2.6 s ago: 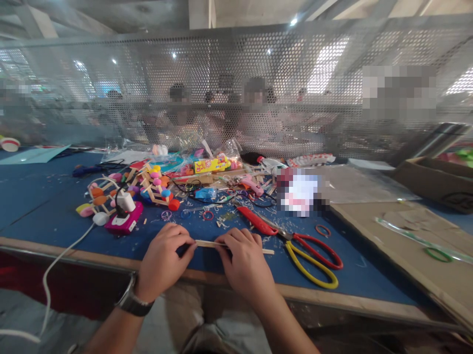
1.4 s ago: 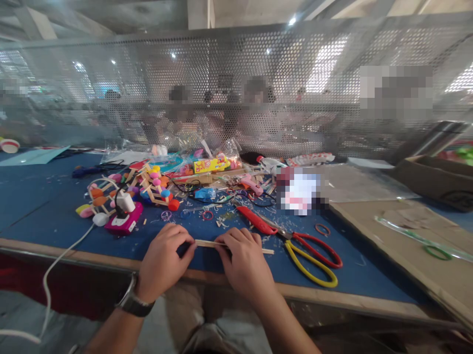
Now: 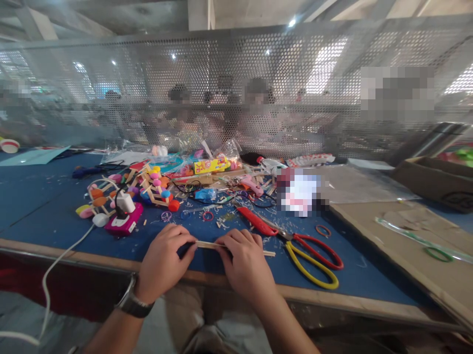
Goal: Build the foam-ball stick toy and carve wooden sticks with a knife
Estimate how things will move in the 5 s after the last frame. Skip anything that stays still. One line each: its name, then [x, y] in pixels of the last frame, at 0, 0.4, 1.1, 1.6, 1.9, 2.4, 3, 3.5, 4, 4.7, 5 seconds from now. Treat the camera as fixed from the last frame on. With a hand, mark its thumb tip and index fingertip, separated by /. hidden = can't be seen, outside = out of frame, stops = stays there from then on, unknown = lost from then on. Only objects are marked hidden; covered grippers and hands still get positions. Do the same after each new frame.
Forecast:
long thin wooden stick: [224, 247] [223, 247] [223, 247] [224, 247] [223, 248] [223, 249] [223, 249] [234, 254] stops
long thin wooden stick: hidden hidden hidden [235, 246] [234, 246] [233, 247] [233, 246] [324, 232] [323, 234] [312, 233] [312, 230]
right hand: [219, 243]/[214, 249] [218, 244]/[214, 249] [218, 244]/[213, 249] [218, 244]/[214, 249] [218, 243]/[214, 249] [218, 244]/[214, 249] [219, 242]/[214, 247] [312, 231]/[303, 236] [316, 230]/[308, 230] [314, 233]/[308, 230] [281, 237]/[274, 233]

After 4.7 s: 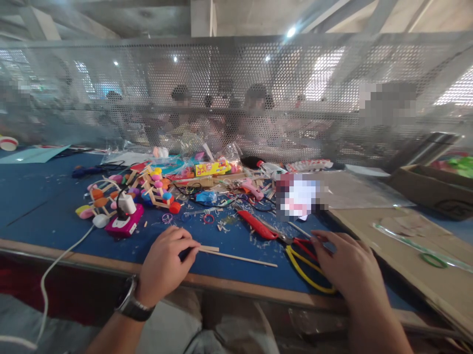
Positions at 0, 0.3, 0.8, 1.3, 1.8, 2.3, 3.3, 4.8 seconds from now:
red utility knife: [256, 224] [256, 224] [250, 219] [260, 229] [266, 248] [271, 276] [226, 268] [230, 275]
long thin wooden stick: [235, 257] [235, 257] [234, 257] [235, 258] [235, 258] [232, 257] [221, 252] [221, 255]
left hand: [195, 244]/[200, 249] [196, 245]/[201, 248] [195, 244]/[200, 249] [195, 245]/[201, 249] [195, 246]/[200, 249] [196, 245]/[200, 249] [195, 247]/[201, 251] [191, 250]/[193, 257]
right hand: [314, 237]/[308, 234] [282, 241]/[275, 237] [258, 239]/[250, 231] [265, 233]/[267, 235] [263, 238]/[265, 240] [237, 252]/[242, 262] [224, 249]/[216, 255] [222, 254]/[216, 261]

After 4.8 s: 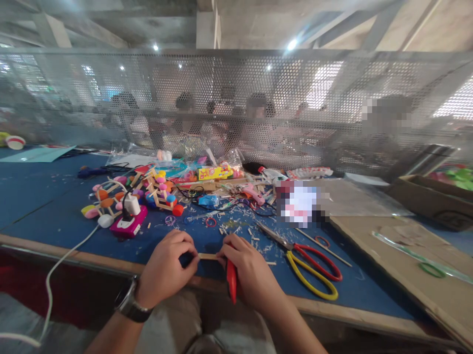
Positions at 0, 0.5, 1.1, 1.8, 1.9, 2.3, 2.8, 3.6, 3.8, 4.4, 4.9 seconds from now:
red utility knife: [231, 278] [231, 278] [232, 279] [233, 280] [232, 280] [232, 280] [233, 279] [265, 285] [268, 287] [253, 307] [243, 312]
long thin wooden stick: [222, 258] [222, 257] [221, 258] [221, 257] [221, 257] [221, 258] [222, 258] [232, 261] [232, 260] [234, 262] [240, 262]
left hand: [193, 252]/[195, 259] [194, 253]/[195, 259] [194, 253]/[195, 259] [194, 253]/[196, 259] [194, 252]/[196, 258] [194, 253]/[197, 260] [202, 255]/[208, 258] [216, 257]/[216, 262] stops
right hand: [224, 257]/[218, 263] [224, 257]/[219, 265] [224, 257]/[216, 264] [224, 257]/[217, 263] [225, 257]/[217, 264] [225, 258]/[218, 264] [226, 259]/[218, 264] [238, 259]/[238, 269] [239, 261]/[242, 276] [226, 279]/[233, 289] [224, 283]/[227, 299]

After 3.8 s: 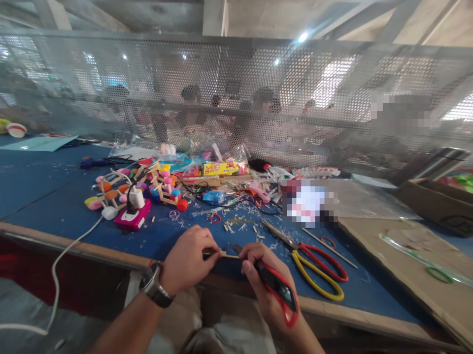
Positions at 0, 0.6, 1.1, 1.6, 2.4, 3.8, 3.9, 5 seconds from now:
red utility knife: [275, 285] [259, 304] [249, 308] [235, 309] [224, 312] [228, 309] [231, 310] [236, 311]
long thin wooden stick: [236, 257] [237, 258] [244, 258] [248, 260] [241, 258] stops
right hand: [245, 258]/[248, 273] [231, 275]/[238, 285] [229, 279]/[232, 294] [221, 267]/[226, 284] [219, 285]/[214, 299] [227, 282]/[216, 271] [229, 283]/[216, 273] [232, 284]/[217, 274]

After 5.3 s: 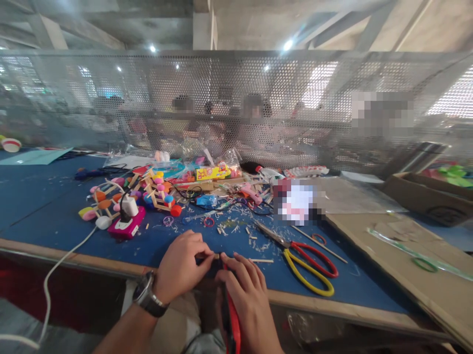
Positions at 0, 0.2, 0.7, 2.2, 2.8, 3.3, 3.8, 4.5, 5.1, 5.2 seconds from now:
right hand: [226, 285]/[212, 277] [227, 286]/[211, 281] [226, 283]/[212, 282] [231, 286]/[218, 279] [230, 282]/[223, 276] [220, 283]/[213, 274] [223, 282]/[212, 272] [228, 281]/[214, 267] [228, 283]/[215, 272] [229, 282]/[215, 271]

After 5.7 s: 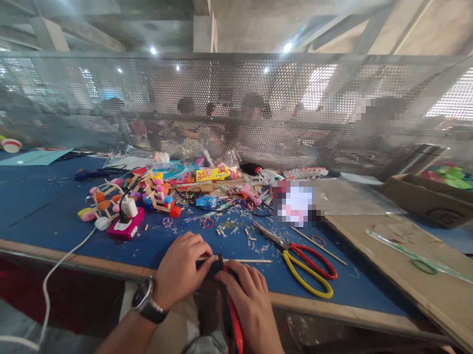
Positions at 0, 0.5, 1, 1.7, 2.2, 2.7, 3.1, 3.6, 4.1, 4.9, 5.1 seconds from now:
red utility knife: [232, 315] [229, 318] [217, 331] [248, 312] [241, 310] [242, 309] [240, 305] [243, 304] [244, 304] [228, 310] [229, 314]
right hand: [227, 285]/[212, 274] [227, 290]/[212, 278] [217, 312]/[210, 320] [228, 279]/[223, 277] [223, 279]/[220, 271] [224, 279]/[221, 272] [221, 279]/[220, 268] [220, 276]/[220, 267] [222, 276]/[222, 271] [218, 281]/[212, 280] [221, 287]/[213, 290]

